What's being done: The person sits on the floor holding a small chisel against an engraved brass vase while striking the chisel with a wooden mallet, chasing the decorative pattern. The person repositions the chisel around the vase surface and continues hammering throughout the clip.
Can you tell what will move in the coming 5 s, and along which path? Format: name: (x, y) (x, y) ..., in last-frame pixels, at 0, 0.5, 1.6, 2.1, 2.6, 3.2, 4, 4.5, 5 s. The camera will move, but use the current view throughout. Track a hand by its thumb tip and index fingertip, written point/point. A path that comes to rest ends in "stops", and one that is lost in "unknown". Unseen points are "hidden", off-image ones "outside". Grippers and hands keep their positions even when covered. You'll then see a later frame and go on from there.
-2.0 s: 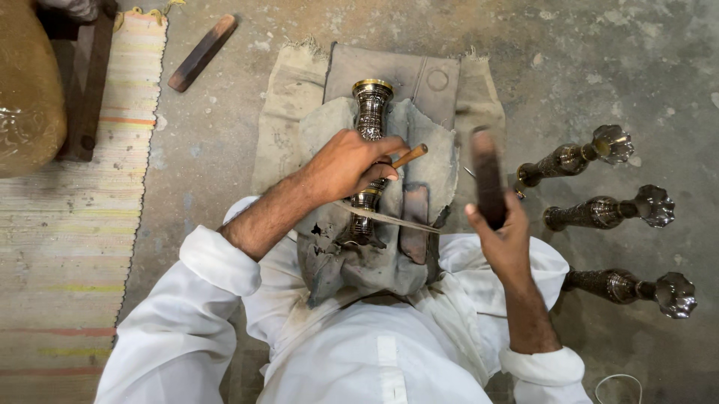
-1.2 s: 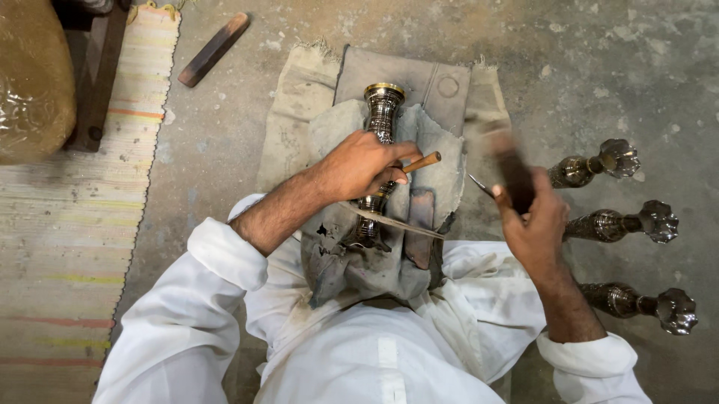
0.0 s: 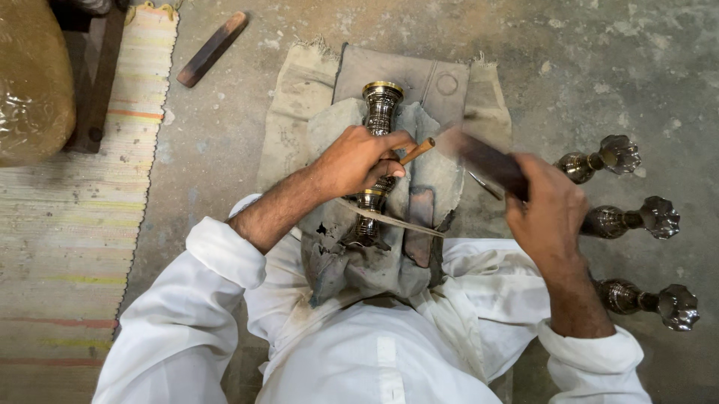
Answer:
small wooden-handled chisel: (410, 155) (359, 129) (381, 177) (385, 178) (387, 179) (383, 174) (373, 178) stops
long dark wooden mallet stick: (511, 176) (489, 193) (497, 167) (509, 168) (506, 162) (524, 167) (507, 144) (498, 134) (495, 130)
left hand: (406, 173)/(409, 147) (368, 154)/(365, 124) (385, 194)/(385, 170) (383, 193)/(386, 168) (385, 194)/(387, 168) (379, 191)/(386, 165) (374, 191)/(373, 166) stops
right hand: (508, 184)/(521, 153) (474, 221)/(480, 201) (488, 179)/(486, 145) (493, 181)/(489, 151) (498, 174)/(502, 147) (505, 172)/(498, 146) (489, 154)/(471, 127) (488, 144)/(477, 120) (492, 145)/(481, 122)

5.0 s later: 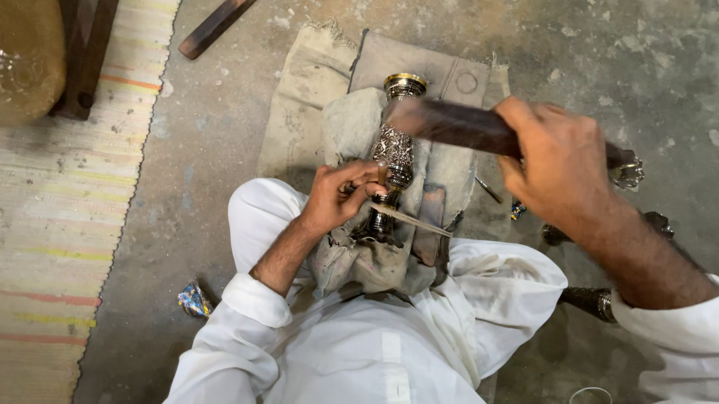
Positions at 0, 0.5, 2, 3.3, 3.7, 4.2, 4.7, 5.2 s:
small wooden-handled chisel: (381, 176) (383, 176) (408, 177) (409, 177) (415, 178) stops
long dark wooden mallet stick: (508, 135) (526, 151) (503, 186) (539, 179) (481, 196) (490, 199) (486, 203) (498, 197)
left hand: (378, 186)/(382, 160) (376, 183)/(384, 161) (403, 195)/(408, 170) (403, 193)/(411, 168) (406, 193)/(416, 167) (405, 195)/(412, 172) stops
right hand: (503, 149)/(495, 125) (504, 158)/(491, 135) (495, 196)/(499, 172) (504, 194)/(525, 174) (471, 214)/(487, 200) (479, 208)/(491, 196) (477, 206)/(491, 190) (484, 207)/(498, 193)

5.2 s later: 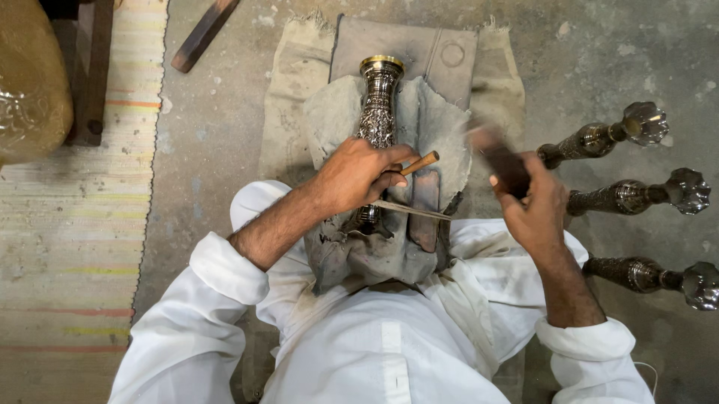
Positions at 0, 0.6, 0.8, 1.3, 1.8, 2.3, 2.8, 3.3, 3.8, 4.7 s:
small wooden-handled chisel: (413, 166) (381, 132) (346, 128) (385, 115) (424, 126) stops
long dark wooden mallet stick: (509, 171) (488, 187) (468, 217) (457, 222) (473, 206) (497, 146) (506, 143) (517, 127) (527, 125) (521, 115)
left hand: (407, 181)/(414, 158) (382, 161)/(383, 127) (357, 151)/(351, 127) (392, 143)/(386, 110) (419, 151)/(423, 120) (419, 156)/(422, 120) (416, 157)/(421, 126) (417, 156)/(420, 121) stops
right hand: (495, 183)/(509, 166) (481, 208)/(496, 193) (446, 230)/(452, 218) (431, 237)/(439, 229) (449, 215)/(452, 204) (487, 168)/(499, 140) (499, 165)/(515, 143) (500, 154)/(513, 130) (505, 158)/(518, 135) (504, 149)/(518, 130)

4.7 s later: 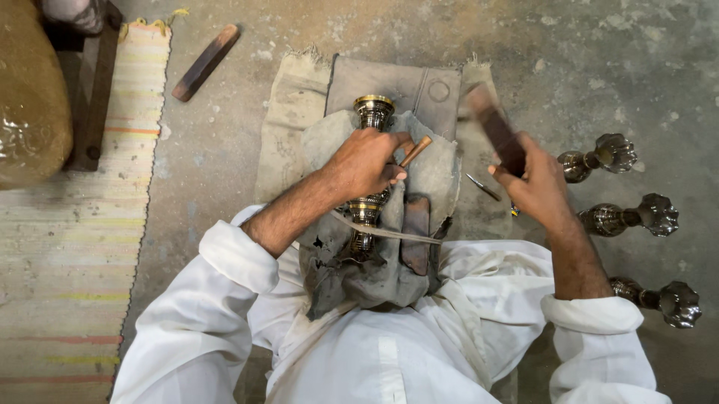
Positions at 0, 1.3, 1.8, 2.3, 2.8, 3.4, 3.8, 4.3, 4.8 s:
small wooden-handled chisel: (411, 155) (406, 152) (402, 155) (401, 154) (398, 154) (343, 190) (340, 197) (328, 193) (326, 192)
long dark wooden mallet stick: (504, 143) (503, 158) (502, 137) (500, 136) (498, 152) (439, 237) (393, 279) (394, 271) (393, 265)
left hand: (404, 177)/(412, 149) (400, 177)/(403, 152) (397, 179)/(401, 153) (393, 176)/(398, 154) (390, 177)/(394, 155) (359, 204)/(350, 184) (359, 210)/(349, 198) (342, 204)/(336, 190) (338, 207)/(334, 192)
right hand: (490, 174)/(502, 156) (491, 170)/(502, 152) (487, 160)/(500, 140) (489, 166)/(496, 145) (494, 160)/(498, 137) (416, 262)/(427, 233) (390, 277)/(392, 263) (396, 273)/(388, 250) (391, 269)/(392, 248)

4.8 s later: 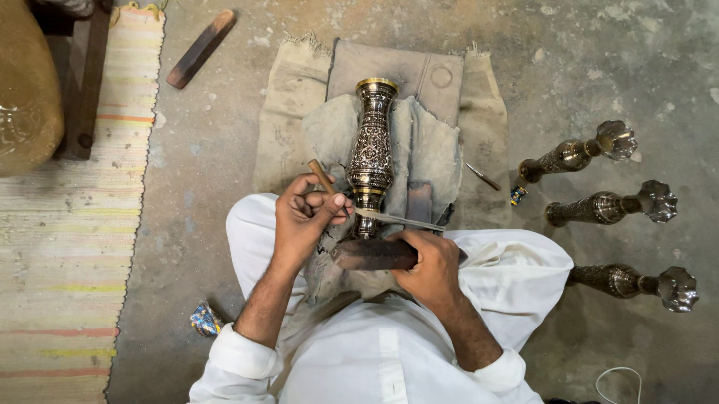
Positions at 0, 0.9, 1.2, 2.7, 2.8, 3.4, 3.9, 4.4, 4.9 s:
small wooden-handled chisel: (326, 182) (325, 194) (345, 198) (393, 286) (392, 280) (334, 257) (346, 263) (335, 257) (339, 266)
long dark wooden mallet stick: (393, 255) (398, 254) (393, 256) (479, 285) (464, 287) hidden hidden hidden hidden
left hand: (338, 196)/(333, 182) (336, 210)/(331, 195) (357, 213)/(354, 197) (382, 276)/(379, 275) (378, 272)/(381, 265) (325, 258)/(334, 244) (337, 268)/(344, 246) (327, 259)/(336, 240) (337, 260)/(339, 244)
right hand: (392, 259)/(393, 237) (397, 260)/(400, 240) (397, 262)/(400, 244) (464, 269)/(470, 265) (462, 272)/(476, 258) (384, 254)/(386, 246) (384, 254)/(394, 248) (385, 253)/(392, 246) (388, 252)/(395, 253)

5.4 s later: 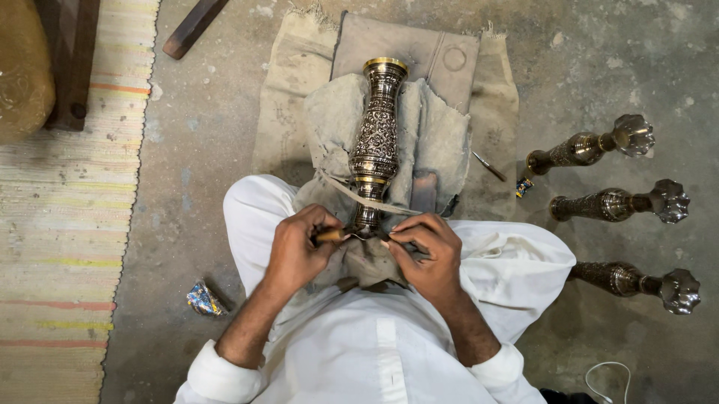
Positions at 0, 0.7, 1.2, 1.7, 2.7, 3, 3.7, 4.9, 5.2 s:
small wooden-handled chisel: (329, 236) (316, 154) (395, 160) (403, 168) (406, 168) (403, 169) (394, 160) (353, 176) (358, 171)
long dark wooden mallet stick: hidden hidden (508, 197) (517, 169) (514, 163) (496, 176) (513, 179) (403, 248) (391, 238)
left hand: (339, 240)/(335, 226) (330, 175)/(326, 148) (393, 182)/(395, 155) (397, 185)/(399, 161) (400, 185)/(401, 161) (397, 184)/(400, 164) (390, 173)/(398, 149) (375, 191)/(365, 176) (376, 186)/(365, 172)
right hand: (390, 242)/(397, 238) (439, 188)/(438, 199) (491, 187)/(484, 177) (490, 188)/(505, 178) (500, 183)/(509, 167) (502, 186)/(511, 168) (511, 189)/(512, 168) (399, 253)/(405, 232) (395, 245)/(401, 228)

